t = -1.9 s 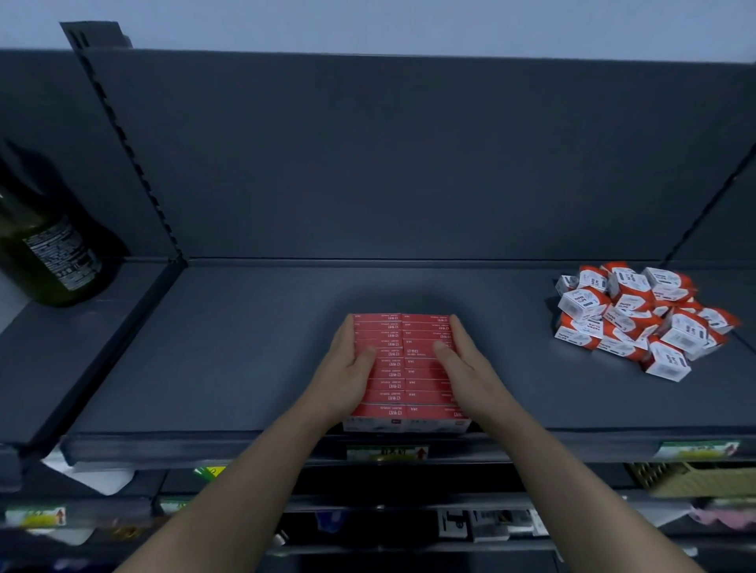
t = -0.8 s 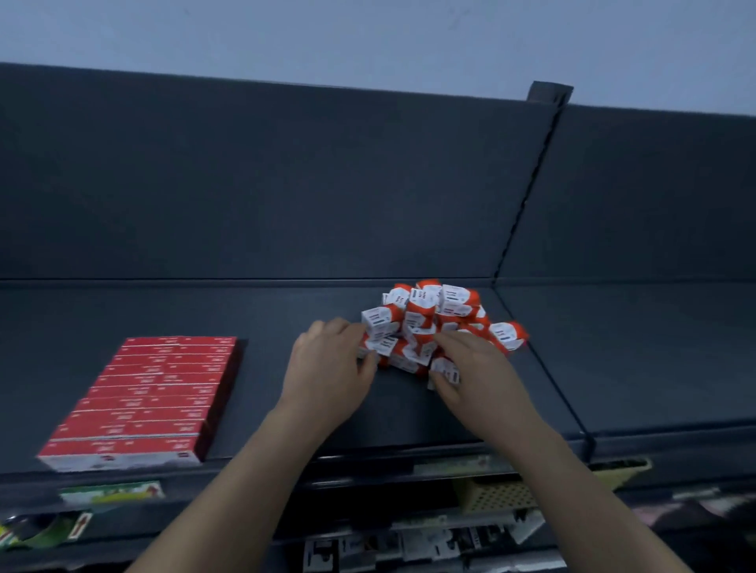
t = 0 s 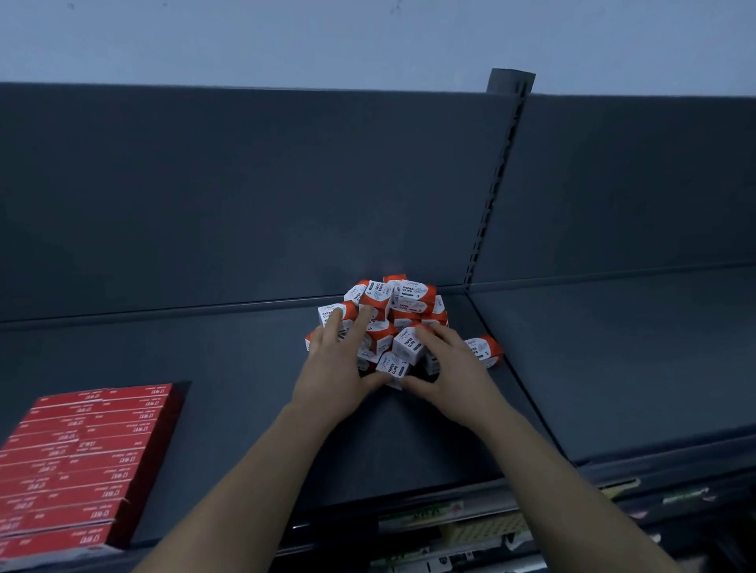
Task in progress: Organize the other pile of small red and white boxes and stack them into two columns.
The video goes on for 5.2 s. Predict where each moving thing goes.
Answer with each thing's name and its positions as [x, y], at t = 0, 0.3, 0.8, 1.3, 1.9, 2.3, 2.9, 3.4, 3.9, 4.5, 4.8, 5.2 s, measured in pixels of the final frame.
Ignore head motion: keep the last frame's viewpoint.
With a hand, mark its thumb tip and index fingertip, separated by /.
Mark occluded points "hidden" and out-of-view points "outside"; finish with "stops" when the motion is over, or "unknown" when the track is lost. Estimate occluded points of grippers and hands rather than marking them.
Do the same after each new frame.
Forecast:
small red and white paper clip box: [393, 367] [392, 371] [399, 418] [393, 424] [397, 439] [388, 443] [402, 429] [402, 432] [402, 428] [395, 413] stops
small red and white paper clip box: [409, 344] [416, 348] [442, 358] [441, 374] [421, 398] [399, 406] [415, 395] [404, 404] [397, 402] [392, 389] [392, 388] [394, 394]
small red and white paper clip box: [483, 350] [483, 350] [483, 350] [483, 350] [483, 350] [483, 350] [483, 350] [483, 350] [476, 354] [454, 424] [443, 447] [397, 438]
left hand: [393, 369]/[367, 301] [379, 364]/[363, 324] [393, 418]/[388, 395] [387, 438]/[385, 421] [390, 454]/[390, 432] [400, 454]/[378, 406] [397, 459]/[385, 380] [396, 451]/[386, 385] [407, 449]/[394, 407] [390, 431]/[380, 376] [392, 426]/[379, 368] [411, 460]/[395, 377]
right hand: [396, 372]/[412, 320] [408, 365]/[426, 324] [460, 372]/[446, 336] [438, 394]/[431, 359] [432, 422]/[415, 378] [439, 418]/[402, 395] [429, 406]/[425, 388] [428, 414]/[417, 402] [479, 361]/[477, 324] [459, 453]/[441, 404] [450, 465]/[441, 431] [423, 450]/[417, 412]

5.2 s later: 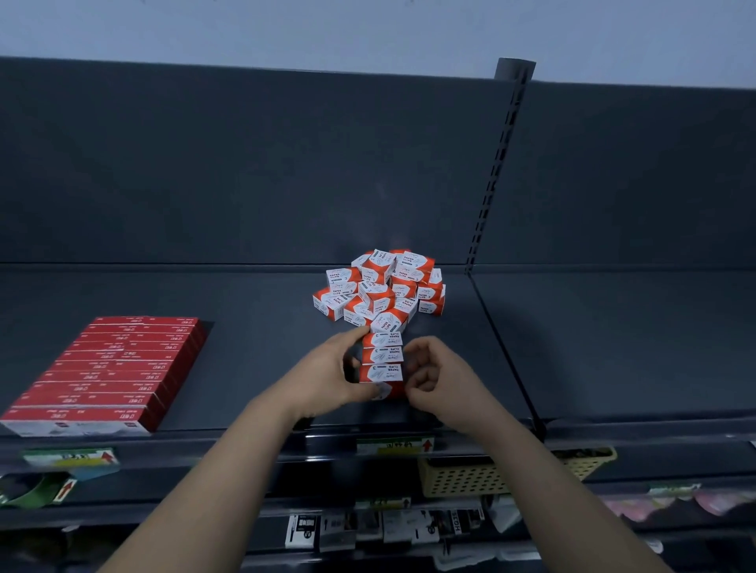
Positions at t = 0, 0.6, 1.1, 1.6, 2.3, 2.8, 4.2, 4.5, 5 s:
small red and white paper clip box: [383, 356] [362, 345] [368, 341] [386, 339] [384, 341] [383, 341] hidden hidden [393, 341]
small red and white paper clip box: [383, 340] [362, 330] [369, 326] [386, 325] [384, 327] [383, 324] hidden hidden [391, 323]
small red and white paper clip box: [382, 378] [360, 367] [365, 362] [384, 358] [385, 358] [385, 370] [385, 370] [385, 370] [390, 358]
small red and white paper clip box: [389, 321] [404, 339] [406, 355] [403, 383] [387, 380] [379, 390] stops
small red and white paper clip box: hidden hidden hidden hidden [414, 262] [414, 262] [491, 350] [476, 366] [435, 360]
small red and white paper clip box: hidden hidden hidden hidden hidden hidden [437, 328] [433, 347] [432, 339]
left hand: [390, 394]/[384, 325] [361, 381]/[356, 323] [368, 371]/[361, 316] [387, 371]/[388, 328] [381, 352]/[392, 322] [371, 277]/[363, 255] [451, 325]/[446, 316] [440, 332]/[447, 327] [395, 329]/[390, 307]
right hand: [403, 390]/[400, 356] [418, 342]/[406, 322] [416, 364]/[414, 340] [413, 398]/[417, 375] [402, 369]/[378, 323] [442, 298]/[436, 270] [495, 352]/[488, 330] [476, 374]/[477, 350] [434, 374]/[427, 331]

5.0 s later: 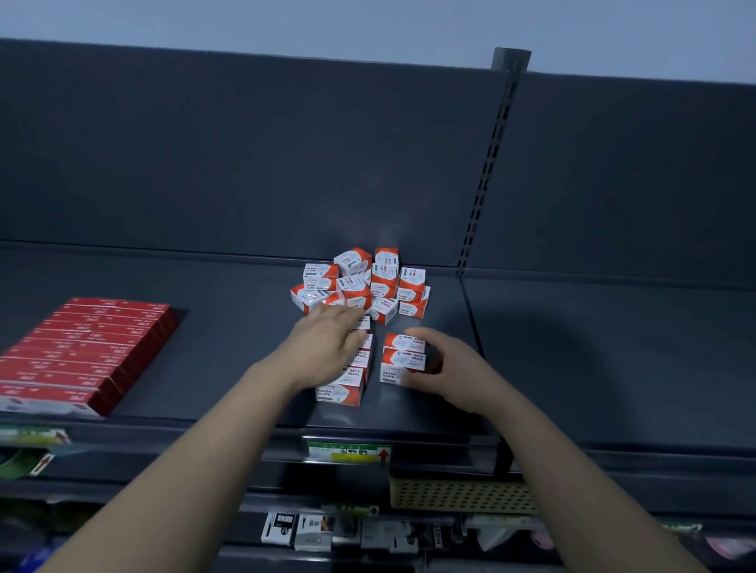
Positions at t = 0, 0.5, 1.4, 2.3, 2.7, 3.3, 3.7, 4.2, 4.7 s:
small red and white paper clip box: [365, 341] [365, 367] [349, 364] stops
small red and white paper clip box: [364, 323] [362, 349] [351, 347] stops
small red and white paper clip box: [358, 359] [359, 386] [344, 384] stops
small red and white paper clip box: [341, 386] [346, 413] [338, 413] stops
small red and white paper clip box: [403, 365] [394, 403] [390, 410] stops
small red and white paper clip box: [405, 343] [396, 376] [391, 381] stops
small red and white paper clip box: [411, 282] [411, 282] [411, 282] [439, 316] [448, 341] [440, 368] [403, 359] [396, 361] [393, 367]
small red and white paper clip box: hidden [333, 310] [351, 309] [373, 292] [391, 308] [400, 343] [403, 337] [395, 343] [393, 350]
left hand: [364, 329]/[364, 307] [364, 350]/[370, 327] [361, 288]/[348, 267] [384, 309]/[376, 278] [410, 312]/[398, 293] [407, 343]/[400, 331] [398, 331]/[403, 329] [351, 332]/[362, 331] [343, 336]/[349, 339]
right hand: [399, 380]/[399, 334] [396, 424]/[390, 370] [416, 304]/[415, 281] [437, 343]/[425, 301] [450, 349]/[455, 315] [447, 374]/[439, 353] [418, 369]/[412, 345] [403, 342]/[395, 329] [400, 350]/[399, 343]

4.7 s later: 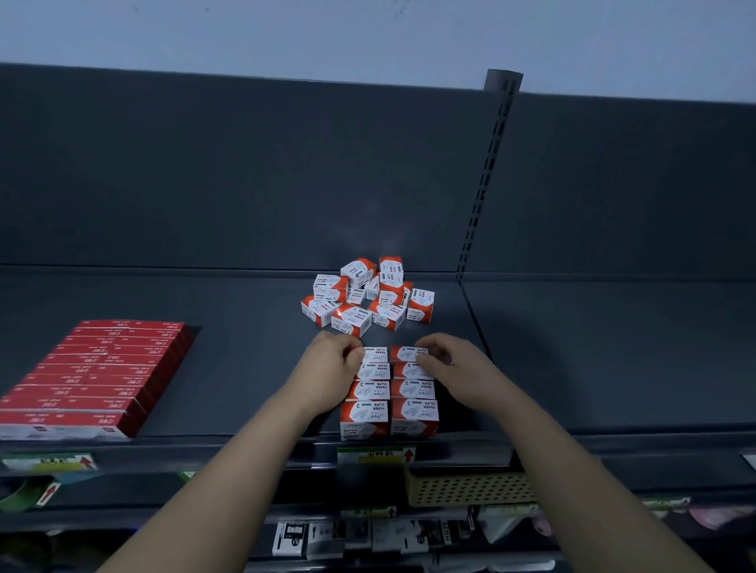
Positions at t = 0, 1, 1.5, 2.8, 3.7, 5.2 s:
small red and white paper clip box: [351, 319] [360, 321] [357, 307] [374, 337] stops
small red and white paper clip box: [421, 305] [421, 303] [438, 304] [409, 335] stops
small red and white paper clip box: hidden hidden hidden [387, 310] [388, 308] [422, 316]
left hand: [361, 344]/[365, 347] [347, 313]/[371, 290] [367, 322]/[350, 298] [373, 329]/[372, 336] [351, 282]/[357, 280] [370, 310]/[373, 289]
right hand: [416, 354]/[414, 348] [429, 305]/[435, 279] [423, 318]/[432, 294] [409, 334]/[402, 329] [378, 284]/[397, 299] [427, 320]/[421, 301]

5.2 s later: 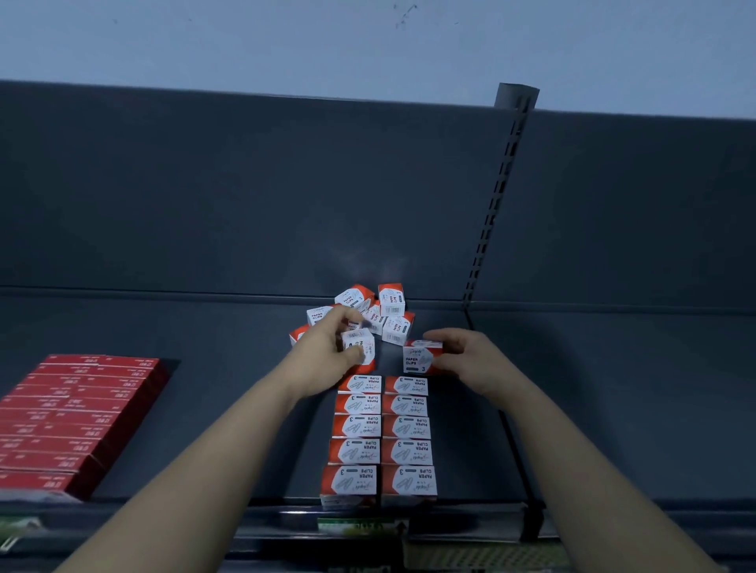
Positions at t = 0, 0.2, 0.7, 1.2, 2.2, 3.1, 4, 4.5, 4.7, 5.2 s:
small red and white paper clip box: [359, 348] [358, 357] [364, 361] [355, 373] [353, 458] [357, 439] stops
small red and white paper clip box: [422, 357] [408, 361] [410, 360] [431, 363] [444, 388] [401, 393] [357, 403] stops
small red and white paper clip box: [323, 314] [323, 314] [323, 314] [323, 314] [323, 314] [323, 314] [323, 314] [329, 318] [331, 322] [362, 371]
small red and white paper clip box: [397, 328] [397, 328] [397, 328] [397, 328] [397, 328] [397, 328] [397, 328] [395, 329] [397, 330] [428, 335]
left hand: [363, 349]/[367, 326] [364, 358]/[371, 337] [357, 363]/[356, 345] [344, 381]/[348, 354] [340, 478]/[351, 438] [344, 453]/[351, 418] [304, 344]/[307, 337] [324, 317]/[313, 310] [331, 333]/[315, 317] [355, 374]/[363, 358]
right hand: [427, 361]/[421, 339] [406, 367]/[403, 349] [410, 362]/[408, 347] [438, 370]/[432, 349] [453, 396]/[450, 370] [412, 396]/[403, 373] [409, 343]/[400, 325] [391, 332]/[408, 320] [387, 337]/[413, 322] [435, 331]/[439, 319]

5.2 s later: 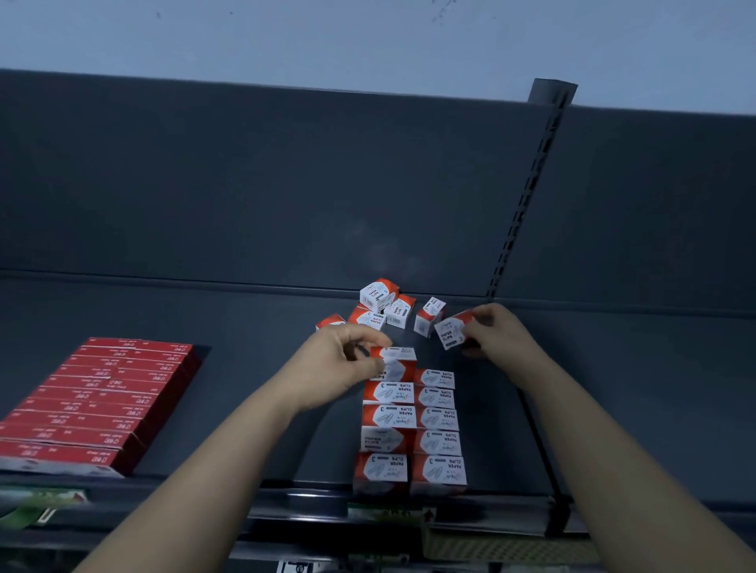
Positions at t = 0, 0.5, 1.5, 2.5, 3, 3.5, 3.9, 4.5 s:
small red and white paper clip box: [454, 330] [426, 339] [391, 350] stops
small red and white paper clip box: [331, 323] [331, 323] [331, 323] [344, 336] [341, 333] [347, 302] [415, 332] [409, 450]
small red and white paper clip box: [429, 315] [429, 315] [429, 315] [429, 315] [428, 321] [455, 325] [487, 367] [481, 419]
left hand: [385, 364]/[394, 349] [376, 373]/[392, 368] [372, 360]/[374, 341] [353, 324]/[340, 303] [351, 351]/[341, 318] [361, 314]/[360, 281] [416, 332]/[414, 307] [415, 444]/[418, 401]
right hand: [460, 326]/[464, 314] [436, 339]/[428, 322] [409, 353]/[401, 341] [451, 320]/[438, 309] [435, 326]/[426, 312] [457, 316]/[448, 315] [482, 354]/[482, 336] [468, 408]/[461, 367]

